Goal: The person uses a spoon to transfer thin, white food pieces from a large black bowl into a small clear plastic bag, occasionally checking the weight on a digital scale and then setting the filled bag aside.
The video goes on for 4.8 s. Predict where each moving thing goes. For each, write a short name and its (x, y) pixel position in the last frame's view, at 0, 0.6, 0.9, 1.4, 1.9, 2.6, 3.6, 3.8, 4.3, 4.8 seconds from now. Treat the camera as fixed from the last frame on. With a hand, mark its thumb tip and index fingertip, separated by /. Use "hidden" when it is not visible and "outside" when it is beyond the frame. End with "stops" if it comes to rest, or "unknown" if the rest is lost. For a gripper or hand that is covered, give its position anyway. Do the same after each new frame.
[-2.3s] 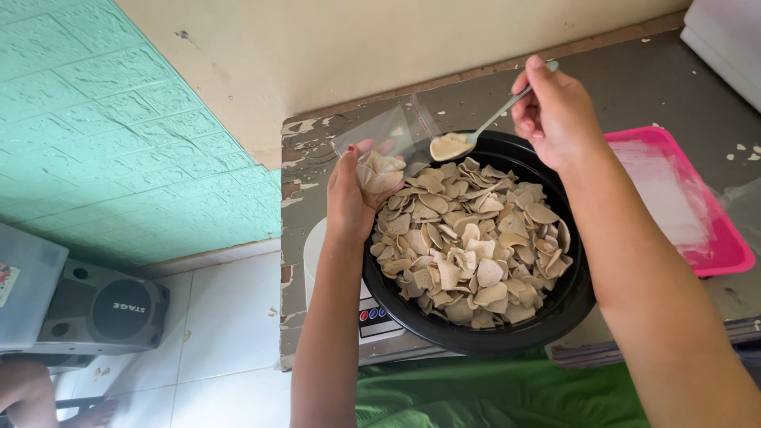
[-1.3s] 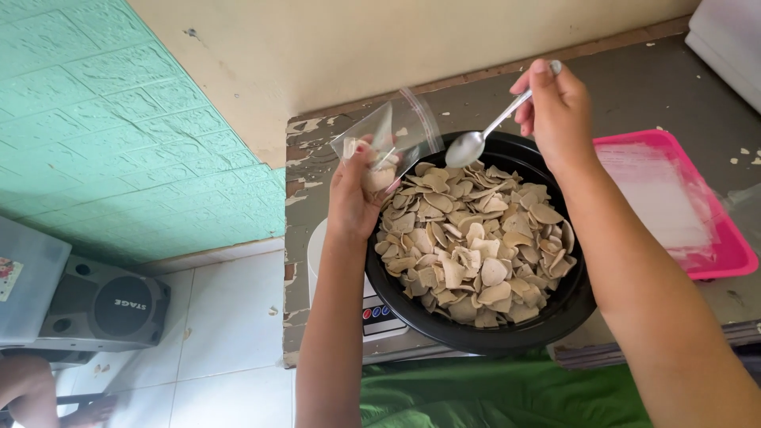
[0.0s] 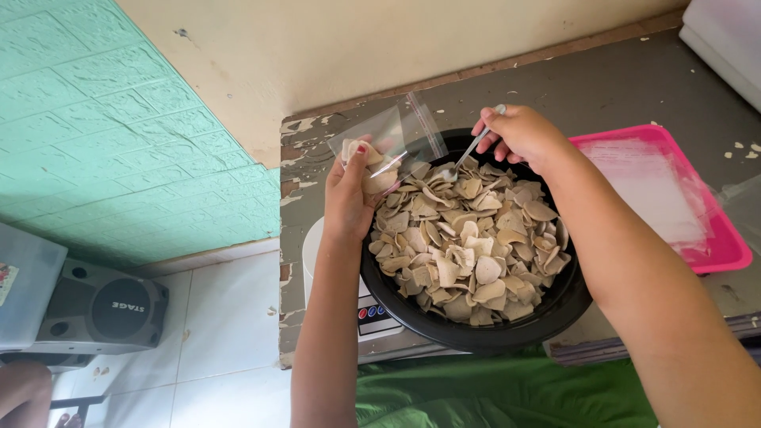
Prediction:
metal spoon: (468, 150) (466, 146) (481, 131) (496, 111) (485, 106) (502, 68) (437, 139) (445, 137) (441, 146) (468, 145)
small clear plastic bag: (385, 145) (385, 146) (379, 144) (380, 143) (385, 153) (358, 140) (383, 146) stops
left hand: (358, 151)/(366, 143) (358, 151)/(366, 142) (350, 147)/(361, 140) (353, 146)/(367, 137) (356, 146)/(377, 133) (325, 147)/(350, 135) (354, 149)/(362, 136) stops
right hand: (485, 111)/(478, 131) (486, 109)/(475, 127) (509, 85)/(494, 108) (536, 53)/(522, 83) (538, 51)/(515, 80) (566, 42)/(542, 57) (458, 115)/(450, 129) (465, 113)/(457, 125) (455, 119)/(449, 135) (480, 107)/(472, 129)

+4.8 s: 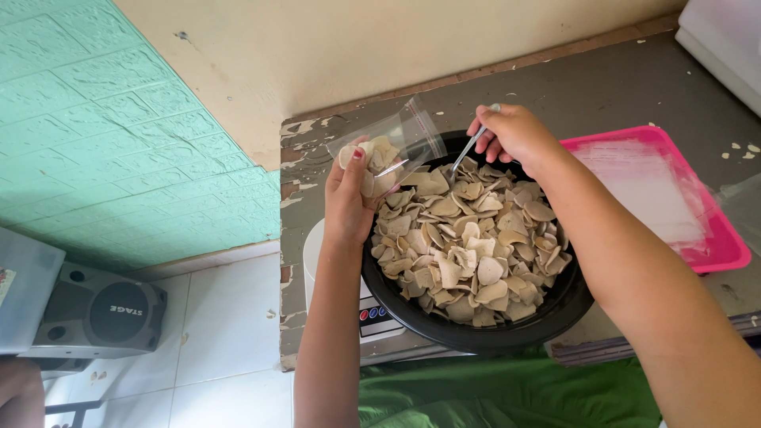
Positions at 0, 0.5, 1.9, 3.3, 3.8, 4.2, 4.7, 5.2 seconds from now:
metal spoon: (468, 146) (455, 155) (497, 109) (493, 97) (490, 124) (497, 122) (477, 139) (484, 138)
small clear plastic bag: (384, 151) (384, 151) (386, 149) (364, 143) (356, 144) (370, 147) stops
left hand: (356, 151)/(365, 139) (355, 151)/(364, 140) (363, 149)/(372, 140) (352, 157)/(352, 136) (350, 157)/(344, 144) (359, 159)/(356, 148) stops
right hand: (480, 108)/(472, 130) (464, 126)/(458, 143) (546, 49)/(525, 80) (536, 60)/(514, 78) (508, 79)/(495, 103) (516, 71)/(508, 95) (478, 101)/(479, 120) (505, 97)/(494, 115)

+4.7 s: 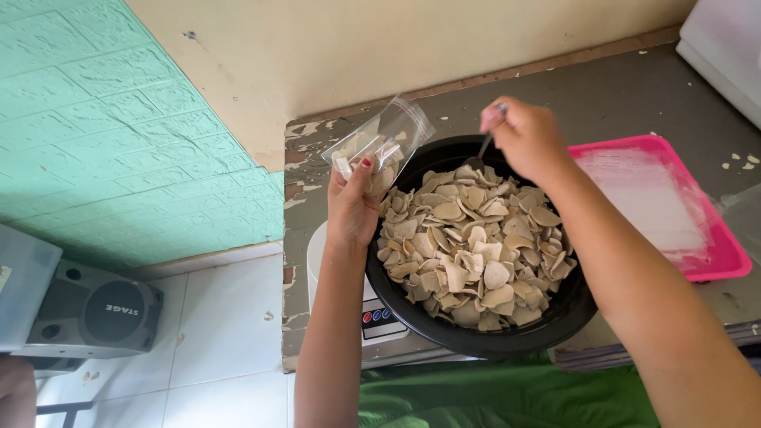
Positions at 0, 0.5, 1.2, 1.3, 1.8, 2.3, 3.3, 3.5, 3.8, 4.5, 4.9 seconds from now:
metal spoon: (485, 144) (490, 143) (497, 137) (502, 138) (512, 121) (531, 108) (510, 125) (517, 128) (463, 149) (446, 163) (453, 147)
small clear plastic bag: (378, 149) (380, 147) (381, 147) (383, 148) (391, 147) (396, 154) (394, 150) stops
left hand: (366, 158)/(358, 156) (368, 160)/(360, 151) (368, 163)/(361, 153) (371, 161)/(363, 151) (367, 155)/(375, 145) (375, 154)/(383, 150) (365, 155)/(372, 147) stops
right hand: (486, 106)/(487, 126) (512, 103)/(501, 121) (530, 88)/(516, 109) (534, 87)/(519, 110) (556, 55)/(544, 86) (601, 42)/(574, 77) (531, 78)/(525, 102) (540, 75)/(530, 101) (487, 105)/(478, 122) (454, 122)/(455, 137) (475, 107)/(469, 119)

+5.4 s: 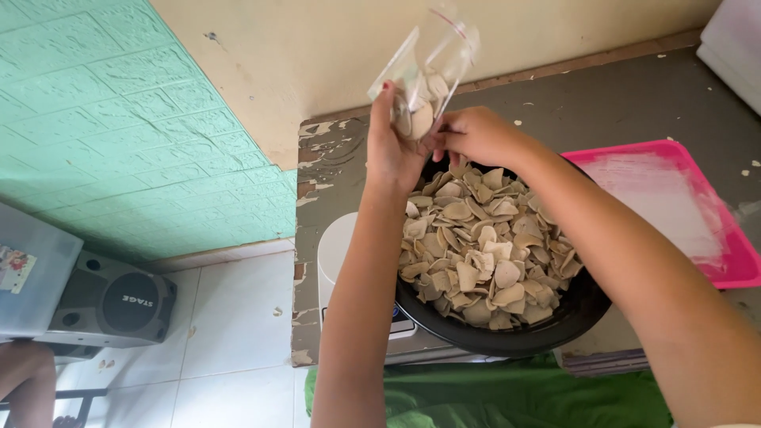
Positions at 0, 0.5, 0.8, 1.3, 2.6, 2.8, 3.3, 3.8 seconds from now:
metal spoon: (452, 154) (441, 159) (440, 171) (441, 158) (523, 90) (523, 84) (481, 104) (534, 76)
small clear plastic bag: (426, 81) (419, 118) (429, 126) (422, 127) (418, 125) (423, 127) (440, 134) (405, 115)
left hand: (391, 86)/(416, 88) (386, 113)/(405, 122) (396, 110)/(414, 126) (391, 112)/(406, 126) (394, 116)/(407, 120) (398, 115)/(411, 123) (419, 121)/(434, 128) (374, 117)/(395, 109)
right hand: (427, 140)/(433, 150) (455, 124)/(449, 138) (449, 145)/(441, 155) (458, 126)/(450, 135) (593, 24)/(563, 62) (588, 28)/(559, 63) (498, 88)/(500, 96) (584, 49)/(572, 64)

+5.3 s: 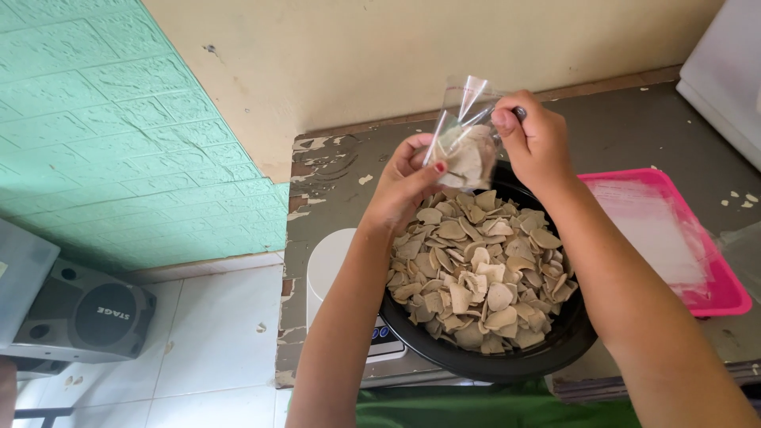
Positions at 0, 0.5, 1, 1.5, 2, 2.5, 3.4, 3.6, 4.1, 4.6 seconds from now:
metal spoon: (485, 133) (501, 140) (482, 147) (470, 154) (461, 163) (462, 165) (458, 175) (474, 165) (522, 133) (508, 132)
small clear plastic bag: (466, 140) (438, 144) (427, 139) (425, 137) (427, 137) (426, 137) (421, 137) (419, 133) (450, 156) (463, 167)
left hand: (446, 165)/(437, 138) (451, 172)/(440, 148) (446, 164)/(434, 138) (449, 162)/(426, 132) (451, 164)/(428, 134) (448, 162)/(426, 133) (446, 157)/(420, 129) (441, 154)/(412, 126) (459, 189)/(453, 161) (468, 199)/(465, 170)
right hand: (499, 109)/(496, 117) (526, 96)/(512, 94) (502, 100)/(495, 123) (488, 116)/(479, 136) (473, 125)/(466, 143) (473, 124)/(466, 146) (476, 133)/(469, 154) (497, 112)/(487, 137) (582, 60)/(555, 97) (554, 74)/(535, 107)

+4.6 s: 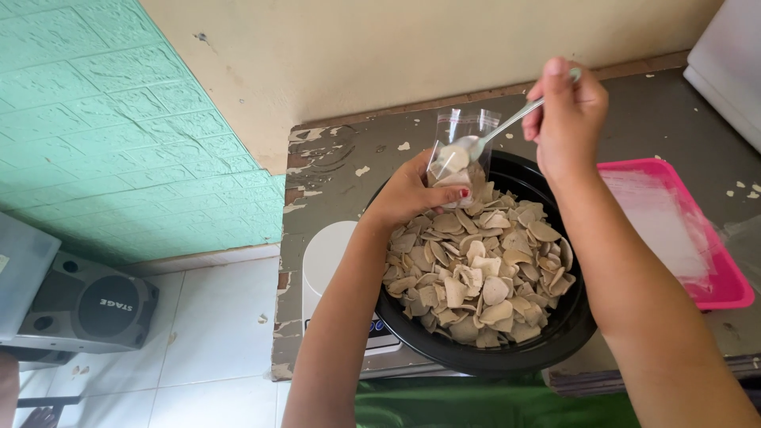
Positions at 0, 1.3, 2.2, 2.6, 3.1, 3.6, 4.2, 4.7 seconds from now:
metal spoon: (507, 124) (549, 92) (547, 91) (534, 117) (504, 136) (498, 144) (492, 152) (485, 159)
small clear plastic bag: (460, 160) (444, 144) (443, 146) (435, 142) stops
left hand: (464, 193)/(462, 163) (457, 175)/(449, 144) (461, 177)/(447, 144) (451, 173)/(438, 141) stops
right hand: (555, 61)/(535, 97) (649, 51)/(601, 74) (634, 44)/(591, 68) (603, 47)/(564, 79) (529, 71)/(515, 105) (513, 84)/(501, 116) (506, 90)/(497, 119) (499, 103)/(491, 131)

